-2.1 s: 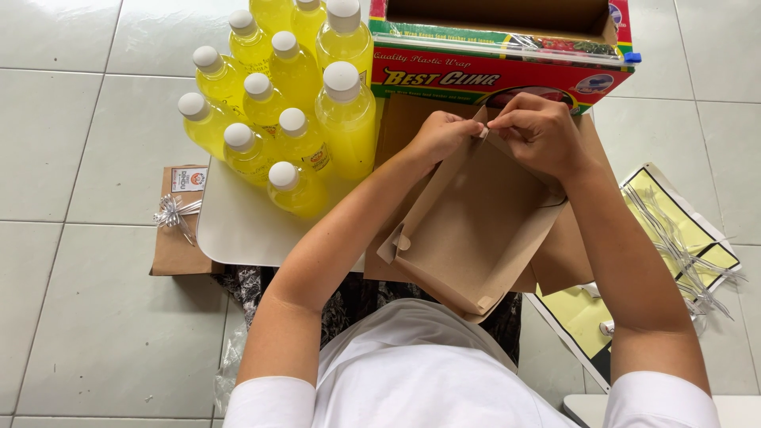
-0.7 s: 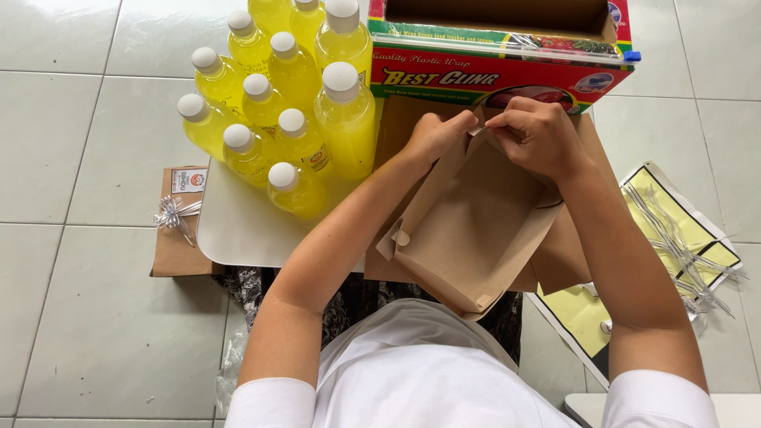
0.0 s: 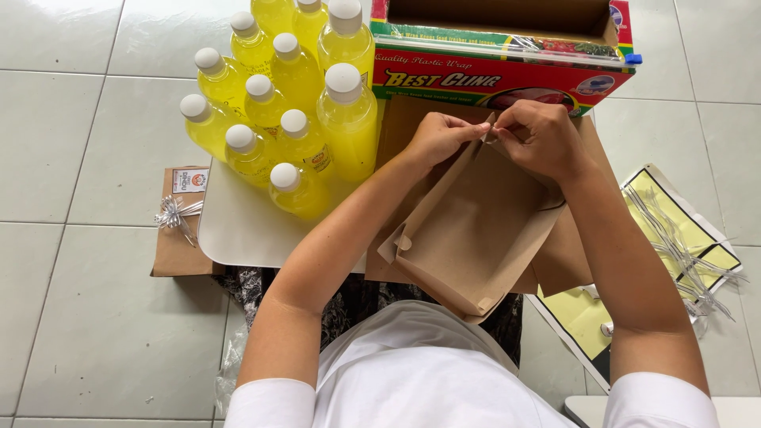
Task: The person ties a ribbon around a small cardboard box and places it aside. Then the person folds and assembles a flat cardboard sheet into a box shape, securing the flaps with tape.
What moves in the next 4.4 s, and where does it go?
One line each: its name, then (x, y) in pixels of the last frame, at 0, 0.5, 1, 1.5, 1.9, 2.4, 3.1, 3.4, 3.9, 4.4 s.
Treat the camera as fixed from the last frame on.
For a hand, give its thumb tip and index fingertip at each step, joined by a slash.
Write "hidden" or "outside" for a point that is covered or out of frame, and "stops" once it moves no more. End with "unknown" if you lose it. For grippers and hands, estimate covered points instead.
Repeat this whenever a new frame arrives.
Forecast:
brown cardboard tray: (478, 224) (479, 222) (525, 168) (473, 135) (469, 122) stops
brown cardboard box sleeve: (566, 240) (566, 240) (566, 240) (566, 240) (595, 199) (648, 115) (510, 190) hidden (523, 217) (549, 206)
left hand: (482, 133)/(478, 135) (484, 143)/(491, 132) (518, 165)/(501, 129) (474, 176)/(488, 167) (471, 170)/(474, 176) (501, 230)/(505, 166) (435, 178)/(436, 183) (471, 165)/(463, 138) (547, 137)/(542, 140) (447, 183)/(435, 191)
right hand: (498, 132)/(496, 131) (498, 139)/(492, 121) (577, 111)/(568, 102) (595, 164)/(627, 147) (654, 180)/(658, 166) (682, 167)/(704, 143) (575, 114)/(578, 106) (605, 105)/(606, 112) (572, 119)/(569, 131) (613, 112)/(610, 118)

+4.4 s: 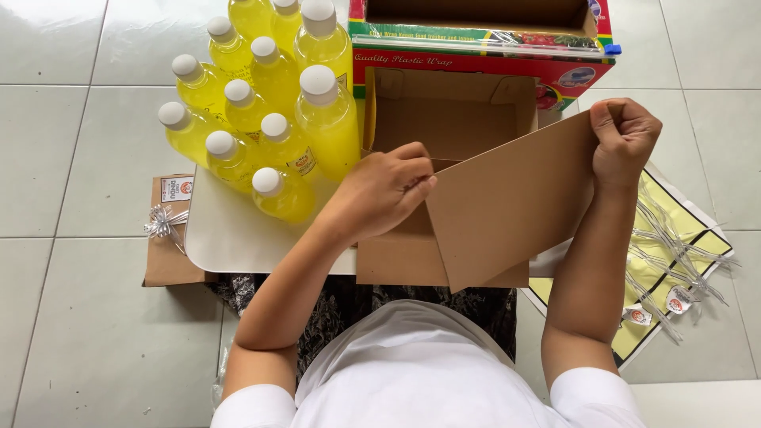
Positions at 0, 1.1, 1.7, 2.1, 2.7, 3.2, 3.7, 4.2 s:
brown cardboard box sleeve: (514, 200) hidden (497, 132) (488, 103) (480, 107) hidden (512, 209) (437, 186)
left hand: (432, 180)/(421, 189) (461, 182)/(452, 142) (454, 166)/(453, 158) (460, 141)/(446, 157) (475, 142)/(455, 150) (478, 165)/(466, 170) (531, 244)/(511, 158) (450, 153)/(431, 110)
right hand: (595, 105)/(593, 111) (681, 98)/(656, 111) (667, 109)/(670, 91) (593, 134)/(612, 110) (595, 143)/(635, 104) (722, 147)/(704, 146) (718, 173)/(705, 181) (629, 172)/(655, 161)

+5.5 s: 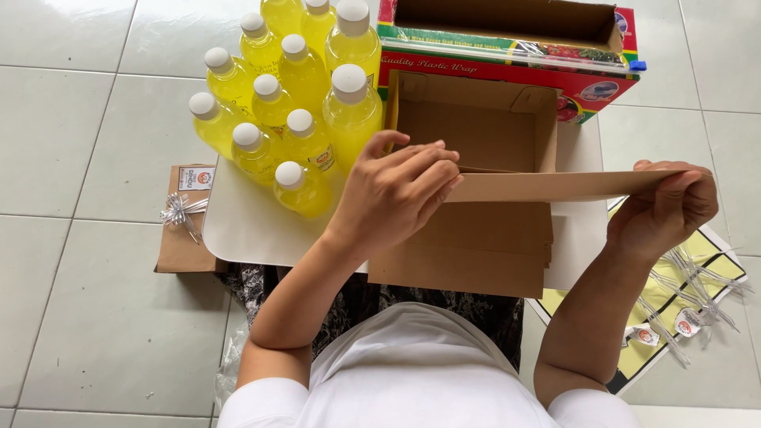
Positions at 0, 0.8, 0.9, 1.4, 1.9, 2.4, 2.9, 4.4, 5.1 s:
brown cardboard box sleeve: (553, 185) (544, 180) (540, 179) (558, 191) (613, 175) (484, 172) (598, 178) (564, 173) (551, 185)
left hand: (456, 174)/(454, 169) (458, 201)/(473, 132) (456, 200)/(471, 127) (468, 198)/(464, 175) (560, 173)/(554, 117) (632, 153)/(653, 153) (514, 167)/(517, 169) (451, 215)/(437, 145) (454, 229)/(461, 156)
right hand: (695, 176)/(664, 182) (568, 234)/(670, 139) (555, 224)/(662, 134) (630, 211)/(648, 184) (743, 179)/(714, 168) (690, 153)/(670, 171) (712, 166)/(687, 192) (671, 213)/(661, 180) (656, 194)/(637, 204)

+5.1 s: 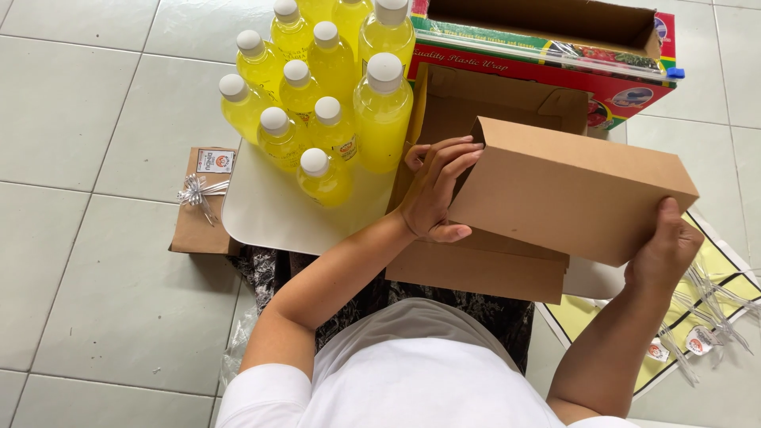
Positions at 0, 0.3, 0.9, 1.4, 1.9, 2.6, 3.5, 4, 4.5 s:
brown cardboard tray: (493, 107) (493, 107) (493, 107) (493, 107) (503, 135) (519, 164) (489, 158) (500, 165) (512, 171)
brown cardboard box sleeve: (571, 190) (573, 189) (596, 192) (660, 193) (684, 206) (670, 201) (653, 192) (665, 195) (677, 205)
left hand: (470, 230)/(482, 156) (473, 221)/(497, 165) (475, 207)/(482, 156) (468, 168)/(469, 140) (475, 174)/(476, 181) (482, 207)/(484, 220) (547, 217)/(583, 93) (537, 217)/(595, 108) (539, 231)/(605, 133)
right hand: (677, 205)/(656, 214) (671, 206)/(655, 212) (664, 233)/(657, 229) (746, 261)/(736, 227) outside/(742, 247) (754, 256)/(732, 237) (740, 249)/(722, 228) (746, 253)/(727, 238) (752, 261)/(730, 235)

